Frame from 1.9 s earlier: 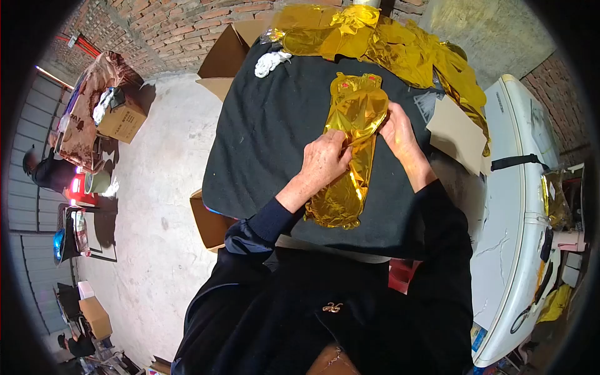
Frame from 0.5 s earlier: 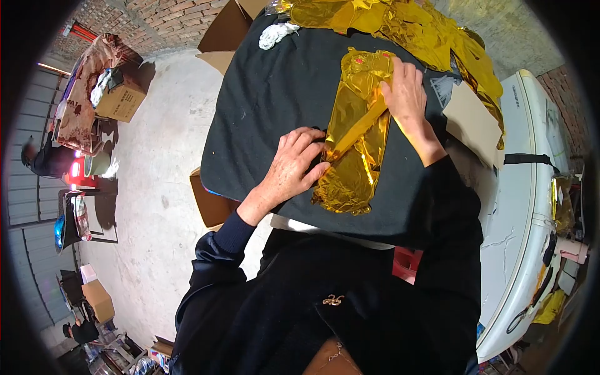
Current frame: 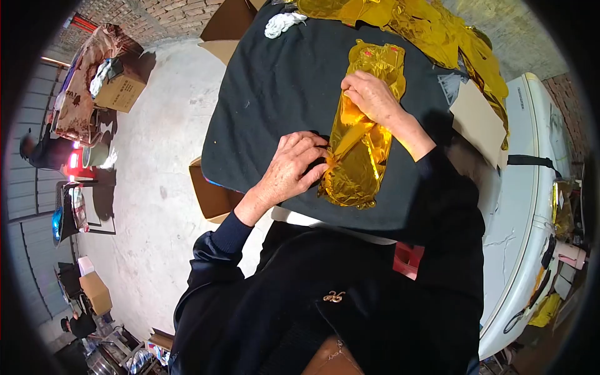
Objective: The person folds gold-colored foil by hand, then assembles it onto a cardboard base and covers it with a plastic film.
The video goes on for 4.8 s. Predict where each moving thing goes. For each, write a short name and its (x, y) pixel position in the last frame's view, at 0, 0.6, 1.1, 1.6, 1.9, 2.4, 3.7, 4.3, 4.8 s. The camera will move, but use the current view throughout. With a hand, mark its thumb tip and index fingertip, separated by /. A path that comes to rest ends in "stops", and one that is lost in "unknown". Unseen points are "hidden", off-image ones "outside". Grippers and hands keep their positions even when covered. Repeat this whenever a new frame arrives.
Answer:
left hand: (326, 167)/(325, 155) (332, 175)/(325, 158) (326, 174)/(323, 160) (326, 169)/(321, 160) (326, 170)/(319, 165) (325, 169)/(323, 158) (334, 175)/(327, 152) (335, 162)/(344, 140) (324, 159)/(333, 143)
right hand: (348, 90)/(346, 85) (340, 95)/(345, 85) (340, 117)/(343, 104) (337, 150)/(332, 141) (339, 142)/(339, 138) (353, 132)/(349, 124) (347, 141)/(339, 135) (341, 129)/(340, 131) (341, 139)/(340, 124)

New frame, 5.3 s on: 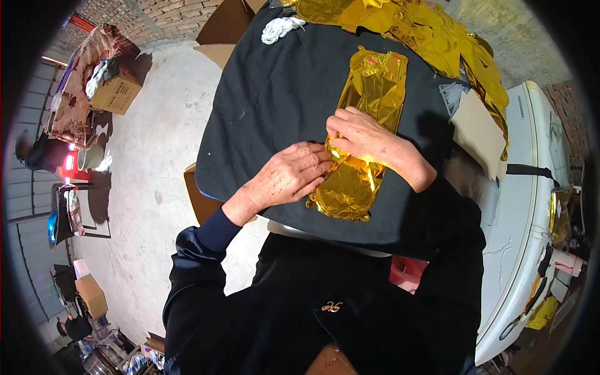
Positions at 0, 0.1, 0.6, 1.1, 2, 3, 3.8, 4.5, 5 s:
left hand: (321, 180)/(332, 163) (323, 179)/(333, 164) (320, 180)/(331, 165) (319, 177)/(332, 165) (337, 156)/(348, 144) (374, 134)/(379, 108) (373, 129)/(384, 98) (370, 129)/(380, 98) (368, 126)/(374, 98)
right hand: (334, 144)/(336, 135) (333, 140)/(336, 134) (331, 117)/(340, 111) (341, 94)/(349, 87) (406, 88)/(411, 88) (395, 86)/(396, 78) (394, 83)/(385, 73) (395, 88)/(393, 81) (396, 85)/(394, 79)

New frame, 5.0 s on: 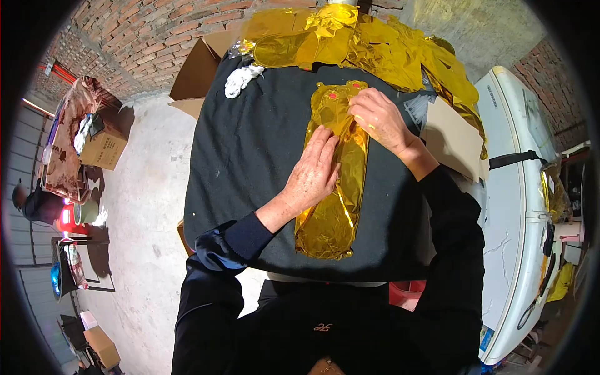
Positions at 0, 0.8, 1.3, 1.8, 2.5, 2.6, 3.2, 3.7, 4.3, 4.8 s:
long folded gold foil balloon: (335, 169) (335, 167) (334, 169) (333, 174) (331, 175) (330, 175) (329, 176) (326, 177) stops
left hand: (336, 165)/(336, 136) (332, 170)/(340, 148) (337, 172)/(340, 151) (313, 211)/(304, 168) (300, 227)/(296, 222) (303, 226)/(296, 222) (303, 219)/(296, 215) (296, 219)/(291, 215) (293, 215)/(285, 216) (292, 216)/(283, 212)
right hand: (357, 117)/(354, 111) (369, 116)/(364, 114) (333, 152)/(325, 120) (330, 155)/(322, 120) (326, 152)/(315, 124) (325, 151)/(314, 124) (347, 161)/(337, 155) (341, 162)/(334, 155) (330, 147)/(323, 144) (340, 131)/(334, 127)

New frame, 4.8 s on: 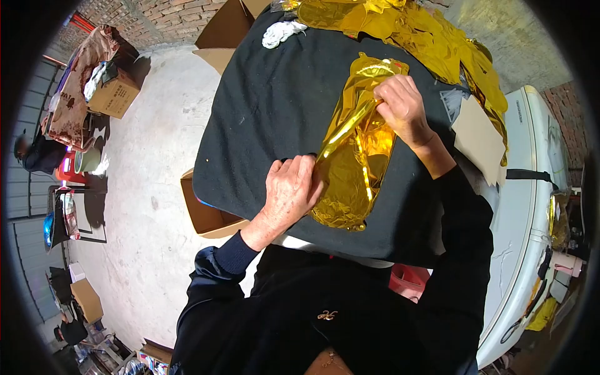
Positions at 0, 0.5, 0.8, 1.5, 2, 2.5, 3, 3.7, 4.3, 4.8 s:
left hand: (317, 176)/(310, 169) (318, 162)/(306, 166) (316, 167)/(306, 170) (322, 152)/(314, 154) (316, 156)/(309, 160) (338, 165)/(318, 149) (348, 105)/(346, 103) (369, 109)/(353, 93) (359, 99)/(352, 95) (358, 106)/(356, 102)
right hand: (382, 100)/(378, 94) (382, 101)/(380, 94) (388, 101)/(383, 93) (366, 118)/(360, 104) (364, 111)/(360, 106) (396, 97)/(384, 70) (407, 80)/(394, 54) (387, 81)/(382, 78) (385, 84)/(390, 49) (405, 80)/(389, 61)

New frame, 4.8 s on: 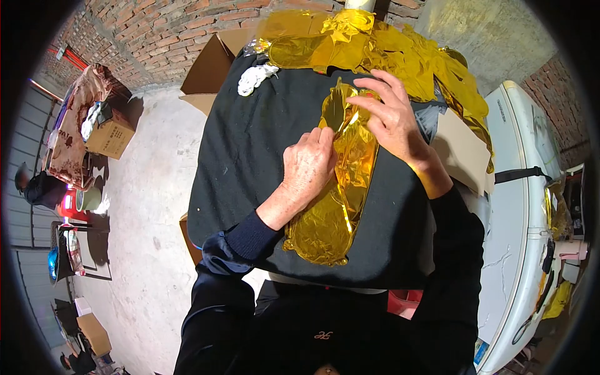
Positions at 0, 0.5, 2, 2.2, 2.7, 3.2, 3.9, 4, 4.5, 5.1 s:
left hand: (329, 146)/(326, 144) (334, 163)/(331, 150) (303, 213)/(293, 203) (312, 213)/(303, 187) (346, 197)/(332, 158) (350, 204)/(342, 168) stops
right hand: (371, 113)/(351, 98) (359, 132)/(351, 122) (355, 132)/(349, 127) (353, 132)/(347, 128) (355, 131)/(350, 127) (360, 135)/(357, 131) (326, 162)/(312, 134) (328, 149)/(316, 122) (324, 136)/(312, 115) (359, 156)/(366, 144)

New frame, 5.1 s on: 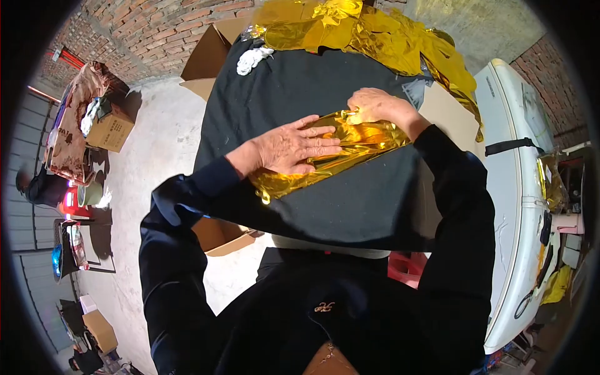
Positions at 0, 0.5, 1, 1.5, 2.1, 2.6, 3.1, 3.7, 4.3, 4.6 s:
long folded gold foil balloon: (333, 150) (334, 159) (330, 163) (329, 159) stops
left hand: (316, 171)/(341, 150) (329, 179)/(343, 153) (328, 183)/(335, 157) (338, 139)/(331, 109) (332, 124)/(328, 100) (310, 97)/(318, 89) (307, 95)/(312, 87) (337, 138)/(338, 107) (335, 128)/(331, 97) (336, 127)/(331, 97)
right hand: (350, 123)/(356, 113) (362, 180)/(374, 182) (344, 175)/(337, 141) (341, 185)/(336, 150) (334, 186)/(333, 146) (329, 194)/(330, 153) (328, 196)/(331, 153) (325, 196)/(329, 153) (328, 196)/(330, 155) (334, 198)/(338, 157)

